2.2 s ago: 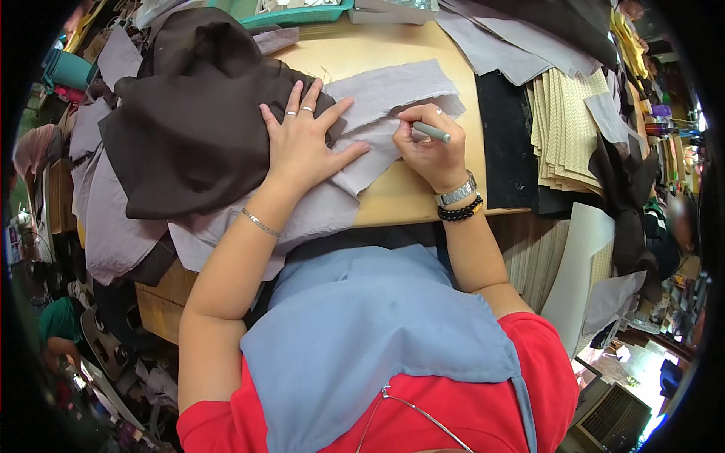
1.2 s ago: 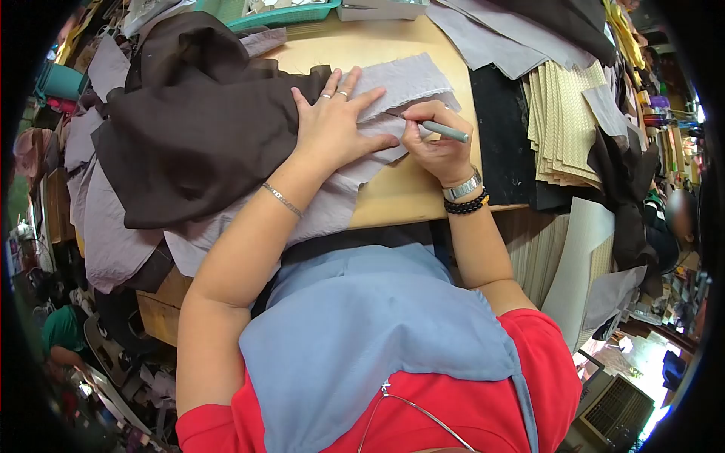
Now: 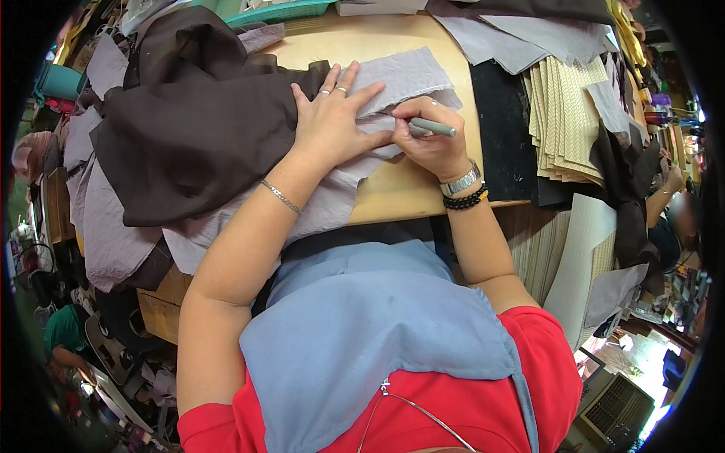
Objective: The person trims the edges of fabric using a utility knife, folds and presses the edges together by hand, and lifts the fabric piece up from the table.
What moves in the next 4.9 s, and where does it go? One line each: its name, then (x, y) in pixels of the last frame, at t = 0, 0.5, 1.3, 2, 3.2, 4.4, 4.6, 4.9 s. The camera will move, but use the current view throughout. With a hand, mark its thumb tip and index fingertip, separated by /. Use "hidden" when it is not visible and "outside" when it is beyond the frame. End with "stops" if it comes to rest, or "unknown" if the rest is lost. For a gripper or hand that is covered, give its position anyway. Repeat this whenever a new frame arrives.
grey-handled utility knife: (427, 125) (429, 118) (485, 109) (475, 108) (481, 106) (446, 93) (454, 89) (466, 62)
light lavender fabric piece: (368, 127) (368, 127) (368, 127) (368, 127) (368, 127) (355, 119) (358, 124) (363, 123)
dark brown fabric piece: (203, 126) (203, 126) (203, 126) (203, 126) (203, 126) (190, 114) stops
right hand: (398, 121)/(400, 114) (406, 113)/(407, 106) (457, 96)/(460, 90) (449, 98)/(450, 92) (452, 95)/(454, 90) (429, 93)/(434, 89) (430, 82)/(438, 83) (436, 49)/(433, 38)

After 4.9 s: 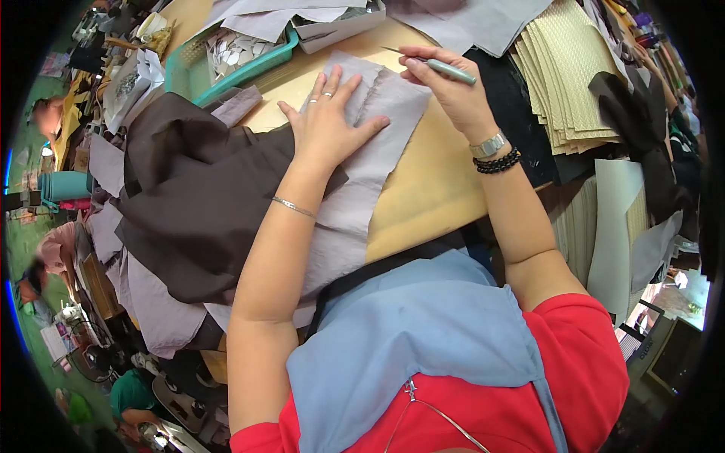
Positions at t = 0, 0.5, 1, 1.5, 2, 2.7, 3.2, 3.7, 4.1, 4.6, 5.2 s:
grey-handled utility knife: (442, 68) (417, 67) (412, 69) (414, 62) (426, 55) (462, 72) stops
light lavender fabric piece: (365, 156) (365, 157) (365, 157) (365, 157) (365, 157) (350, 177) (340, 197) (349, 195) (357, 182) (357, 170) (362, 170)
dark brown fabric piece: (204, 193) (204, 193) (204, 193) (204, 193) (204, 193) (197, 211) (194, 225) (203, 217) (203, 207) stops
right hand: (408, 63)/(401, 51) (390, 82)/(388, 77) (386, 85)/(385, 79) (392, 71)/(394, 66) (403, 56)/(404, 54) (386, 162)/(383, 138) (357, 191)/(353, 181) (366, 220)/(369, 212) (385, 205)/(393, 192) (395, 152)/(380, 124) (393, 152)/(386, 130)

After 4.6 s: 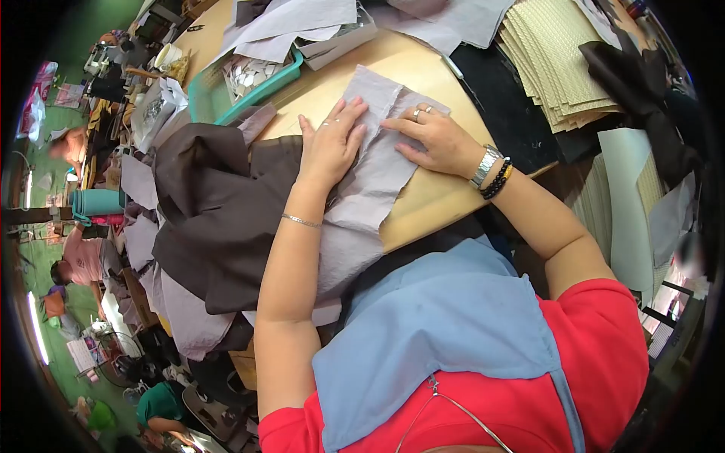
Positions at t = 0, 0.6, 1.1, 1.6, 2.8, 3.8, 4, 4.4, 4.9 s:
light lavender fabric piece: (368, 168) (372, 168) (372, 166) (374, 166) (375, 166) (376, 160) (377, 163) (380, 158) (383, 157)
left hand: (363, 128)/(364, 107) (381, 132)/(365, 109) (379, 129)/(368, 121) (376, 131)/(369, 121) (371, 132)/(368, 118) (391, 152)/(379, 125) (395, 149)/(381, 118) (405, 134)/(389, 100) (408, 125)/(398, 95)
right hand: (401, 148)/(383, 124) (398, 148)/(389, 129) (399, 147)/(387, 124) (398, 147)/(382, 125) (396, 145)/(380, 128) (394, 138)/(394, 109) (394, 132)/(397, 101) (407, 112)/(407, 93) (416, 107)/(412, 96)

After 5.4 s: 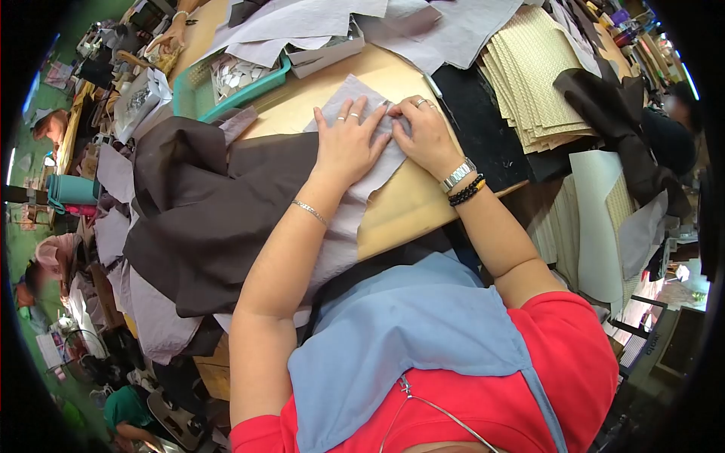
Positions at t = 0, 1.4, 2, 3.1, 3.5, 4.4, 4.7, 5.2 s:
light lavender fabric piece: (359, 165) (358, 167) (359, 173) (342, 187) (338, 189) (331, 199) stops
left hand: (386, 137)/(383, 107) (376, 146)/(374, 118) (360, 176)/(348, 150) (290, 194)/(300, 182) (323, 173)/(316, 168) (305, 193)/(304, 186) (310, 187)/(302, 183) (313, 189)/(308, 186)
right hand: (396, 123)/(395, 115) (399, 123)/(385, 109) (400, 131)/(380, 118) (382, 160)/(356, 144) (370, 171)/(347, 154) (349, 191)/(328, 179) (328, 189)/(324, 182) (333, 189)/(324, 183)

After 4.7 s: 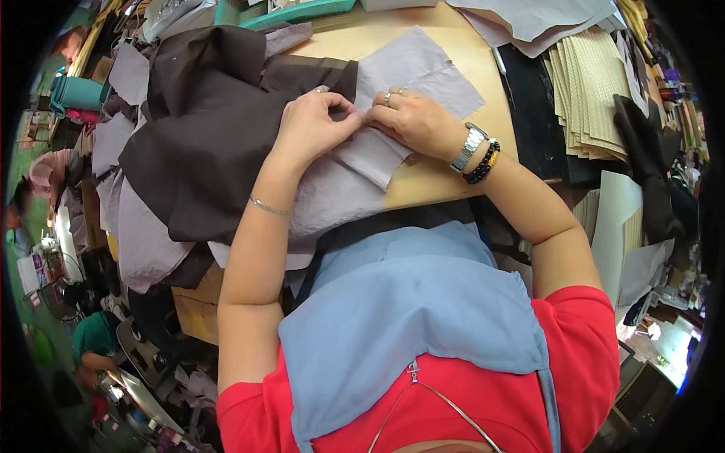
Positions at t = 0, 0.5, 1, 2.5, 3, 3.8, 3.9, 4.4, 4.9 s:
grey-handled utility knife: (500, 62) (500, 62) (500, 62) (475, 81) (402, 108) (415, 88) (427, 78) (514, 61) (510, 61)
dark brown fabric piece: (217, 128) (218, 129) (215, 129) (212, 144) stops
left hand: (357, 119)/(346, 113) (359, 122)/(352, 118) (352, 120)/(348, 117) (363, 142)/(349, 104) (363, 143)/(342, 97) (366, 148)/(326, 90) (363, 148)/(331, 96) (338, 139)/(339, 133) (334, 124)/(349, 112)
right hand: (375, 126)/(373, 118) (381, 127)/(373, 118) (390, 135)/(371, 124) (437, 82)/(434, 76) (374, 121)/(374, 120) (387, 99)/(383, 96) (406, 82)/(401, 82) (505, 67)/(509, 63) (375, 114)/(359, 103)

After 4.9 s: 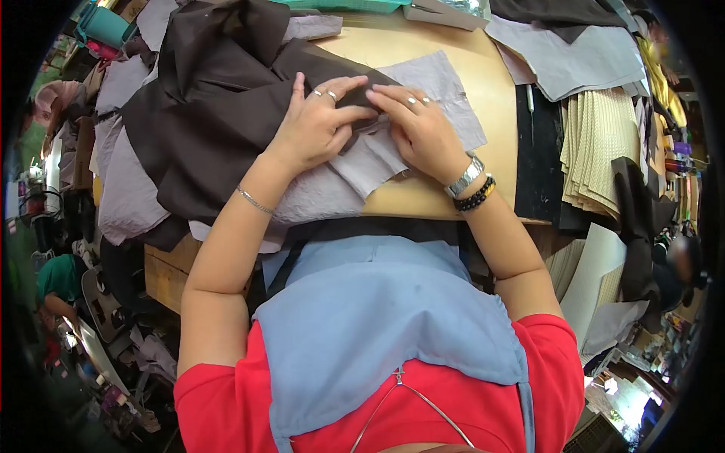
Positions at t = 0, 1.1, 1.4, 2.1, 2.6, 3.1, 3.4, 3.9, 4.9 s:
light lavender fabric piece: (378, 145) (373, 143) (371, 140) (375, 137) (373, 139) (371, 139) (377, 130) stops
left hand: (347, 119)/(365, 111) (359, 133)/(357, 93) (358, 127)/(355, 116) (360, 112)/(354, 112) (350, 128)/(351, 125) (346, 133)/(350, 127) (345, 133)/(350, 125) (343, 132)/(349, 124) (363, 149)/(367, 118)
right hand: (390, 119)/(378, 105) (377, 139)/(357, 122) (385, 130)/(383, 113) (381, 127)/(385, 116) (386, 126)/(380, 118) (361, 163)/(372, 123) (405, 140)/(424, 102) (405, 144)/(419, 103) (408, 132)/(426, 98)

